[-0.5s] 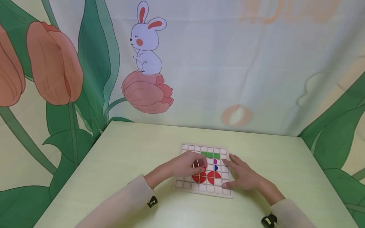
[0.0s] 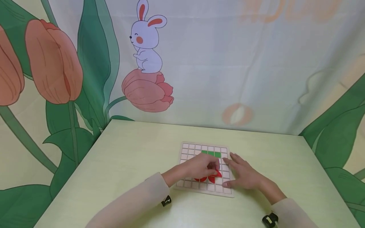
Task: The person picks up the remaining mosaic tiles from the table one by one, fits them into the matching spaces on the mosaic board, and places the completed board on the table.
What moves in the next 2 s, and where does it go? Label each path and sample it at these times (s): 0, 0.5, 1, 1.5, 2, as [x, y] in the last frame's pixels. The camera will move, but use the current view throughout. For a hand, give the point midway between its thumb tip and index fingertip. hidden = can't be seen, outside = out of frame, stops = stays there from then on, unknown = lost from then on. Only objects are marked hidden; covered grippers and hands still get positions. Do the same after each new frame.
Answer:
left hand: [214, 168] [216, 172] [217, 174] stops

